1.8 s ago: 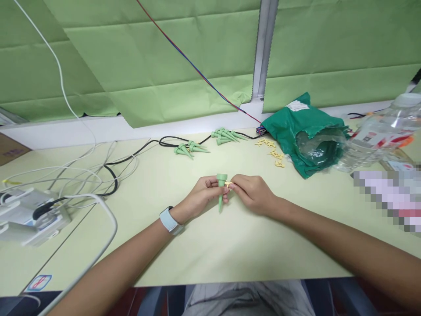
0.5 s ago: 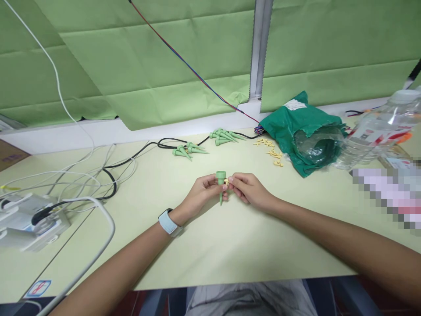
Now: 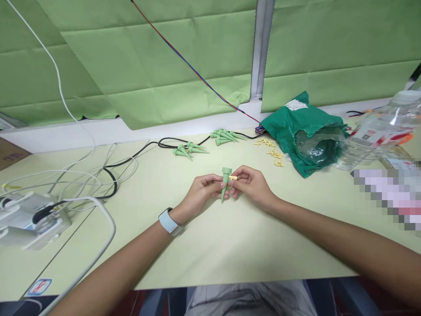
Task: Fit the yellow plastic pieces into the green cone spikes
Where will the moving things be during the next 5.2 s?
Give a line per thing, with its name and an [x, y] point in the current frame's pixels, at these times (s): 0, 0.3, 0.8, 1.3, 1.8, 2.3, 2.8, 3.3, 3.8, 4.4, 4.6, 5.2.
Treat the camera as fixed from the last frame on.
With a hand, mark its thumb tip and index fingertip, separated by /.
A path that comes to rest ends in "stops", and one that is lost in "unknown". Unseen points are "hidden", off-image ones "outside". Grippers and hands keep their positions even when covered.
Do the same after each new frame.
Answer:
green cone spike: [225, 182] [225, 183] [226, 187] [181, 141] [184, 142] [184, 144] [183, 150] stops
yellow plastic valve: [233, 177] [233, 178] [231, 179] [185, 139] hidden hidden hidden hidden hidden hidden hidden hidden
green cone spike: hidden hidden hidden hidden hidden hidden hidden hidden [228, 135] [219, 170] [217, 170] [211, 176]
left hand: [227, 184]/[229, 184] [227, 184]/[230, 184] [226, 181]/[228, 171] [184, 140]/[180, 139] [186, 139]/[181, 142] [183, 141]/[183, 142] [195, 165]/[197, 164] [194, 169]/[198, 168] [194, 169]/[198, 167] [210, 164]/[212, 162] [208, 164]/[210, 162] [206, 166]/[213, 162]
right hand: [228, 181]/[234, 180] [228, 181]/[234, 182] [228, 183]/[231, 181] [231, 183]/[228, 176] [232, 187]/[225, 182] [232, 187]/[225, 182] [237, 155]/[234, 151] [237, 140]/[235, 140] [234, 140]/[234, 140] [232, 182]/[233, 185] [231, 179]/[233, 182] [260, 141]/[260, 142]

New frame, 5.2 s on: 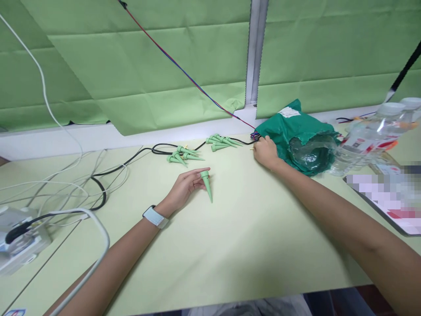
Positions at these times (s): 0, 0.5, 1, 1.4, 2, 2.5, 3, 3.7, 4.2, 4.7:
green cone spike: [207, 184] [208, 185] [209, 188] [209, 192] [213, 190] [216, 193] [216, 193] [215, 192] [214, 195] [215, 197]
yellow plastic valve: hidden [214, 178] [213, 181] [213, 186] [217, 184] [219, 185] [220, 186] [218, 185] [217, 189] [217, 189]
left hand: [202, 175]/[209, 169] [207, 180]/[211, 169] [208, 181]/[211, 176] [209, 184]/[210, 181] [212, 185]/[213, 179] [215, 188]/[213, 184] [217, 190]/[213, 185] [215, 187]/[210, 184] [216, 189]/[212, 187] [215, 190]/[212, 188]
right hand: [256, 147]/[256, 148] [220, 180]/[219, 180] [218, 182]/[216, 182] [221, 187]/[213, 190] [221, 186]/[218, 184] [221, 186]/[221, 185] [220, 187]/[223, 188] [219, 186]/[221, 185] [216, 191]/[220, 190] [216, 192]/[220, 191]

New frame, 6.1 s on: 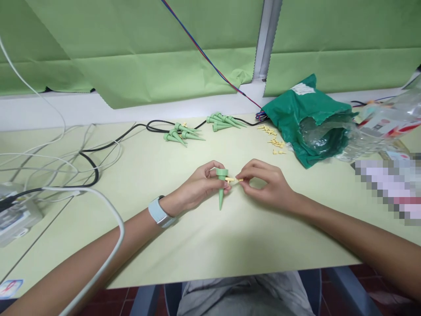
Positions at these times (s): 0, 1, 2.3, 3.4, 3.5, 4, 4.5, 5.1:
green cone spike: [222, 186] [227, 187] [232, 189] stops
left hand: [229, 184]/[226, 171] [236, 187]/[230, 175] [242, 187]/[233, 171] [240, 189]/[235, 174] [240, 190]/[235, 174] [241, 190]/[236, 174] [240, 191]/[236, 174] [241, 187]/[233, 172]
right hand: [244, 182]/[236, 181] [242, 180]/[241, 187] [242, 177]/[247, 189] [241, 183]/[243, 191] [241, 184]/[243, 191] [239, 186]/[243, 191] [239, 187]/[242, 192] [239, 179]/[245, 192]

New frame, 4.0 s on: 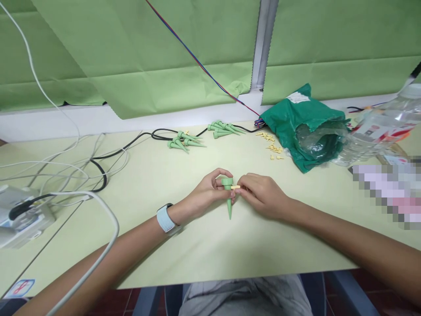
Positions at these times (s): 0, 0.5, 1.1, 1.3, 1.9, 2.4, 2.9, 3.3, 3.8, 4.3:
green cone spike: [228, 195] [229, 195] [230, 193] [233, 186] [234, 189] [233, 188] [169, 151] stops
yellow plastic valve: [234, 187] [234, 188] [234, 187] [238, 181] [238, 182] [238, 180] [192, 159] [173, 150] hidden hidden
yellow plastic pin: [237, 187] [238, 188] [236, 186] [239, 181] [243, 182] [242, 179] hidden hidden hidden hidden
left hand: [238, 194]/[234, 178] [238, 194]/[234, 178] [239, 191]/[232, 177] [237, 186]/[234, 176] [237, 187]/[233, 185] [236, 186]/[236, 181] [170, 147]/[164, 145] [169, 150]/[164, 150] [173, 156]/[171, 150] [170, 154]/[169, 146]
right hand: [237, 190]/[242, 195] [238, 191]/[241, 196] [237, 183]/[244, 196] [240, 179]/[243, 189] [238, 187]/[240, 184] [238, 185]/[241, 181] [241, 184]/[235, 175] [242, 185]/[235, 181] [236, 171]/[231, 168] [222, 141]/[217, 133]

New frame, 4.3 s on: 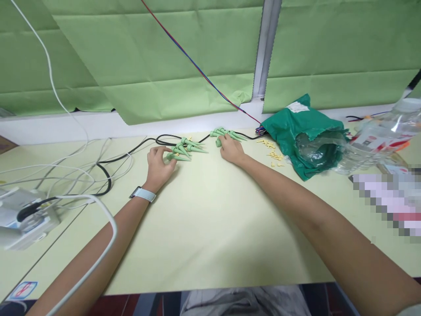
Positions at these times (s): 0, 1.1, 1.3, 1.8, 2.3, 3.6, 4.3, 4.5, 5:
green cone spike: [222, 142] [213, 175] [212, 175] [211, 176] [217, 184] [221, 190] [224, 192] [223, 192] [226, 189]
yellow plastic valve: hidden hidden hidden [248, 156] [224, 178] [226, 184] [228, 186] [227, 187] [230, 180]
left hand: [173, 160]/[173, 152] [211, 170]/[213, 165] [212, 170]/[213, 166] [212, 171]/[214, 165] [216, 179]/[220, 168] [222, 184]/[226, 176] [225, 184]/[229, 179] [224, 184]/[229, 181] [224, 184]/[228, 173]
right hand: [224, 148]/[219, 140] [247, 150]/[245, 150] [270, 145]/[270, 144] [250, 157]/[246, 158] [228, 179]/[234, 187] [229, 182]/[233, 190] [228, 182]/[233, 191] [228, 186]/[232, 190] [229, 180]/[235, 192]

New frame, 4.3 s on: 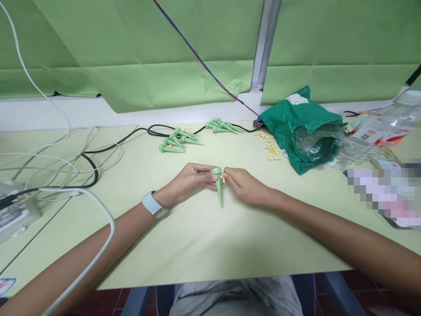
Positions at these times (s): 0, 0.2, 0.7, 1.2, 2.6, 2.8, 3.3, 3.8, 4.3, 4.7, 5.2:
green cone spike: [218, 184] [218, 185] [221, 181] [221, 184] [213, 177] [214, 179] [214, 181] stops
yellow plastic valve: [223, 179] [222, 180] [226, 173] [225, 174] [218, 171] [220, 173] [221, 176] stops
yellow plastic pin: hidden hidden hidden hidden [245, 165] [229, 177] [230, 179] [230, 179] [226, 178] [228, 173] [227, 178]
left hand: [219, 177]/[224, 172] [219, 177]/[224, 174] [219, 177]/[223, 166] [221, 178]/[226, 170] [221, 175]/[220, 163] [222, 177]/[222, 166] [222, 178]/[222, 167] [225, 180]/[225, 170] stops
right hand: [223, 174]/[228, 184] [223, 179]/[227, 184] [224, 173]/[230, 185] [224, 175]/[231, 186] [250, 168]/[248, 167] [235, 179]/[235, 179] [236, 180]/[232, 182] [232, 181]/[227, 182] [231, 181]/[225, 181] [232, 176]/[226, 172] [229, 178]/[231, 184]

